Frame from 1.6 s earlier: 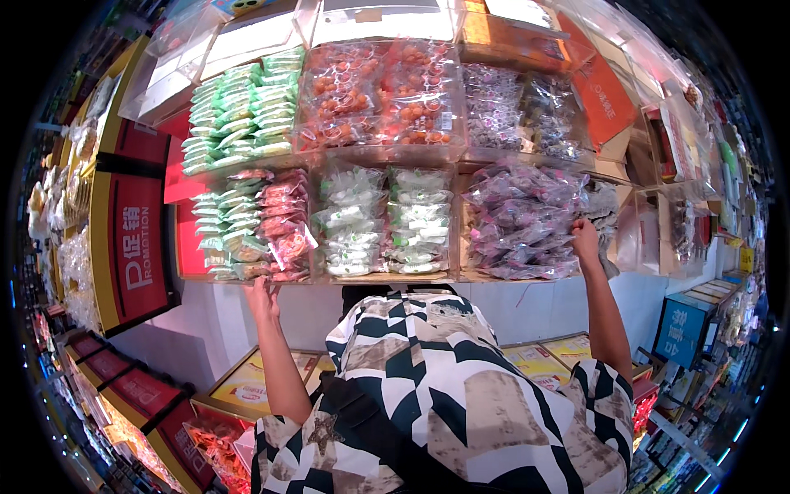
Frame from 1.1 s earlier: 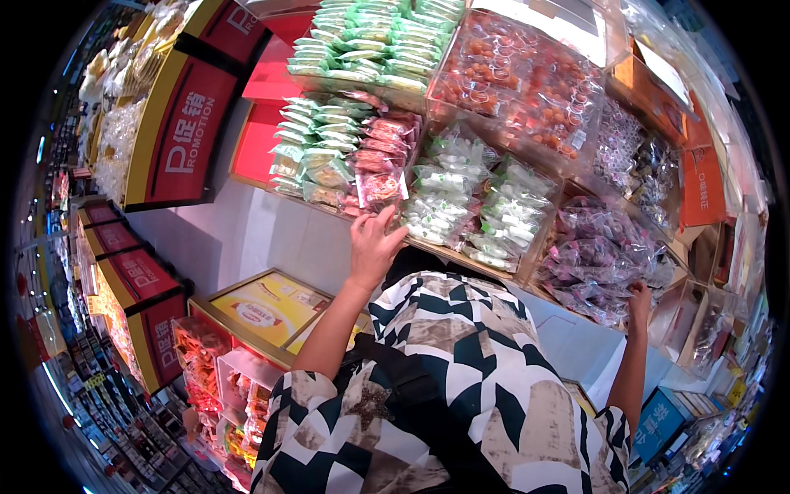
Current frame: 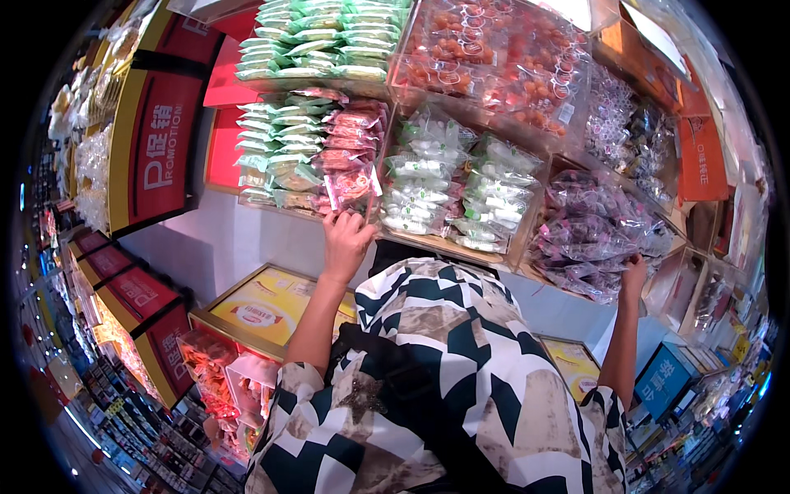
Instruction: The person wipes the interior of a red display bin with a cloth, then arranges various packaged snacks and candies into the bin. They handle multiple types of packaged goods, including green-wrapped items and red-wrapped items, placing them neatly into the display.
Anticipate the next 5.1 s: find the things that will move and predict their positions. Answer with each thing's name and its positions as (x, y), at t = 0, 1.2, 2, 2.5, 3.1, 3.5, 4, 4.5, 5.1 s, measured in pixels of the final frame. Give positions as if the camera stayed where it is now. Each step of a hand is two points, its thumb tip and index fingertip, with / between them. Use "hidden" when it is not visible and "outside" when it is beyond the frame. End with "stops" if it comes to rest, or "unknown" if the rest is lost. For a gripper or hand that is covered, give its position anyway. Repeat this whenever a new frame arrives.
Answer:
small red snack packet: (320, 94) (320, 94) (320, 94) (320, 94) (320, 94) (320, 94) (320, 94) (320, 94) (365, 64)
left hand: (372, 233)/(372, 232) (373, 95)/(359, 96) (372, 239)/(373, 223) (368, 236)/(369, 231) (364, 235)/(369, 229) (365, 232)/(369, 230) (364, 228)/(368, 227) (368, 227)/(374, 222) (362, 72)/(375, 47)
right hand: (627, 258)/(626, 254) (626, 257)/(630, 253) (627, 252)/(625, 244) (630, 251)/(628, 242) (624, 249)/(622, 240) (620, 248)/(620, 236) (615, 246)/(614, 235) (627, 244)/(623, 235) (611, 280)/(602, 270)

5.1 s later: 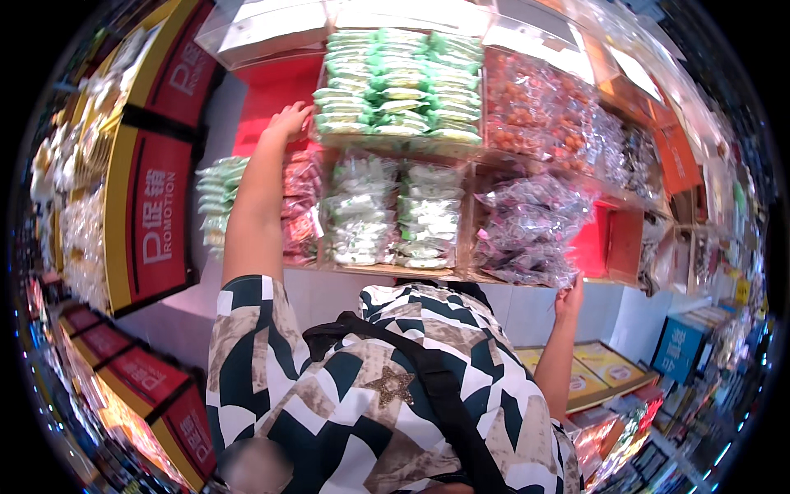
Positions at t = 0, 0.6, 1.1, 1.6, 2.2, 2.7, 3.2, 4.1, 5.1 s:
small red snack packet: (304, 126) (257, 155) (292, 234) (302, 234) (305, 233) (308, 238) hidden hidden hidden
left hand: (303, 134)/(310, 109) (251, 167)/(251, 154) (285, 249)/(283, 234) (300, 245)/(302, 214) (304, 242)/(302, 214) (306, 251)/(309, 227) (281, 233)/(283, 201) (366, 213)/(369, 181) (457, 155)/(470, 146)
right hand: (583, 272)/(572, 266) (582, 272)/(574, 267) (583, 265)/(575, 257) (581, 266)/(574, 258) (581, 265)/(573, 256) (582, 264)/(573, 256) (578, 266)/(572, 258) (640, 208)/(645, 209) (650, 210)/(649, 202)

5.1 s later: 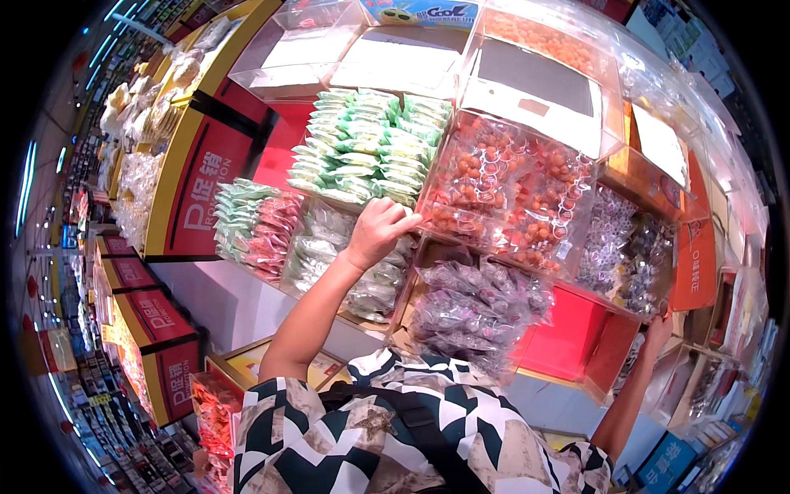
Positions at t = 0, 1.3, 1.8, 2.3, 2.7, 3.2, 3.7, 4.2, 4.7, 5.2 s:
left hand: (405, 225)/(418, 219) (417, 225)/(420, 222) (412, 225)/(417, 219) (408, 222)/(410, 218) (408, 231)/(411, 225) (411, 227)/(419, 220) (367, 333)/(366, 321) (388, 342)/(385, 338) (392, 344)/(395, 332) (392, 341)/(394, 337)
right hand: (658, 316)/(661, 305) (663, 308)/(669, 305) (659, 313)/(664, 312) (561, 287)/(572, 276) (562, 290)/(571, 284) (569, 284)/(575, 283) (495, 271)/(496, 255) (426, 268)/(421, 253) (436, 261)/(428, 244) (555, 264)/(548, 241)

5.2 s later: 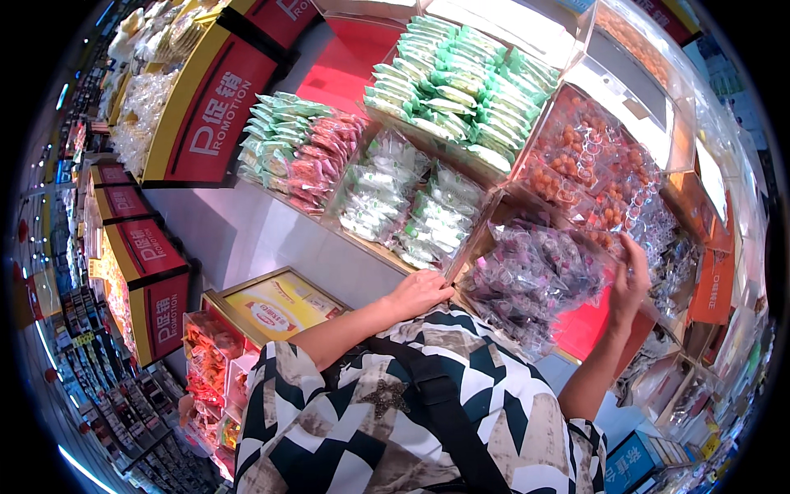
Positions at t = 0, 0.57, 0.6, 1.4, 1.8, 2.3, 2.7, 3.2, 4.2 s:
clear bin of green snack packets: (462, 94) (462, 94) (461, 90) (466, 93) (465, 94) (462, 96) (446, 88) (360, 61) (342, 52)
left hand: (443, 297)/(445, 293) (369, 85)/(369, 76) (368, 81)/(371, 74) (381, 79)/(385, 77) (383, 79)/(388, 78) (386, 80)/(395, 78) (361, 83)/(376, 73) (290, 63)/(300, 55) (288, 61)/(296, 64)
right hand: (623, 256)/(625, 234) (639, 248)/(643, 242) (639, 246)/(643, 241) (641, 220)/(643, 223) (648, 226)/(651, 223) (655, 243)/(655, 243) (649, 231)/(652, 230) (649, 234)/(655, 231) (655, 243)/(664, 241)

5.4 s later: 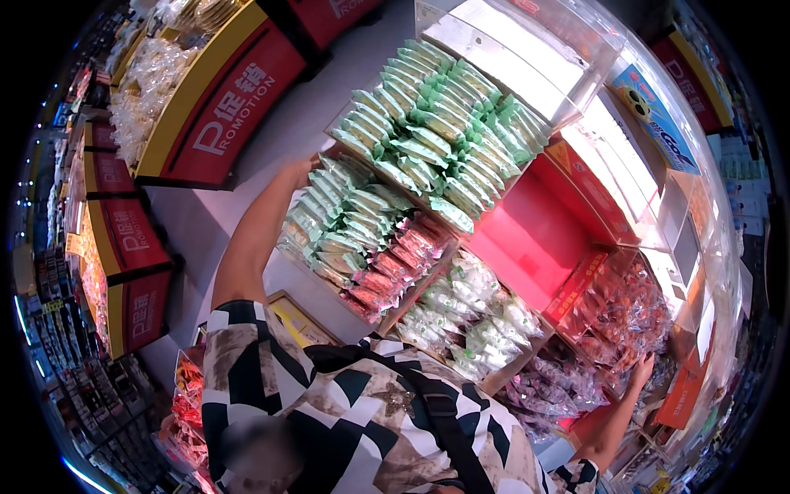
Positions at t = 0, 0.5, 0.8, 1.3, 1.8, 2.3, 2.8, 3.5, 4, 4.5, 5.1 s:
clear bin of green and red snack packets: (363, 237) (363, 237) (363, 237) (363, 237) (363, 237) (363, 237) (363, 237) (363, 237) (374, 239) (359, 234) (387, 250)
clear bin of green snack packets: (438, 136) (438, 136) (438, 136) (438, 136) (438, 136) (438, 136) (466, 138) (464, 142) (425, 130) stops
left hand: (338, 161)/(343, 160) (331, 160)/(338, 166) (321, 164)/(328, 170) (282, 221)/(292, 224) (319, 222)/(324, 210) (327, 234)/(329, 212) (331, 237)/(333, 215) (340, 220)/(344, 204) (324, 222)/(331, 204) (318, 217)/(326, 207) (304, 197)/(316, 194)
right hand: (645, 352)/(651, 347) (647, 350)/(652, 347) (645, 347)/(650, 345) (647, 339)/(651, 335) (654, 396)/(658, 395) (560, 222)/(574, 219) (565, 208)/(563, 215) (534, 270)/(542, 258) (467, 312)/(481, 285) (431, 280)/(439, 271) (432, 281)/(468, 271)

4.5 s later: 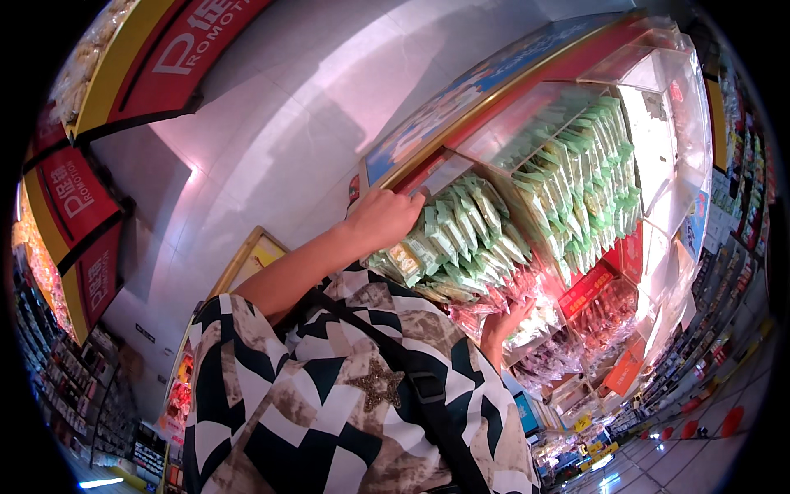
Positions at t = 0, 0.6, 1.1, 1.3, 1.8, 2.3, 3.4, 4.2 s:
clear bin of green and red snack packets: (459, 247) (460, 247) (462, 249) (466, 242) (461, 238) (459, 237) (472, 262) (472, 262)
left hand: (405, 214)/(411, 199) (387, 184)/(394, 175) (360, 233)/(366, 201) (379, 221)/(381, 193) (397, 211)/(411, 181) (391, 208)/(413, 177) (394, 134)/(411, 113) (570, 295)/(591, 272)
right hand: (504, 288)/(509, 278) (500, 285)/(527, 278) (507, 286)/(525, 279) (515, 284)/(536, 275) (512, 272)/(528, 268) (511, 272)/(522, 270) (541, 318)/(558, 312) (598, 327)/(606, 324)

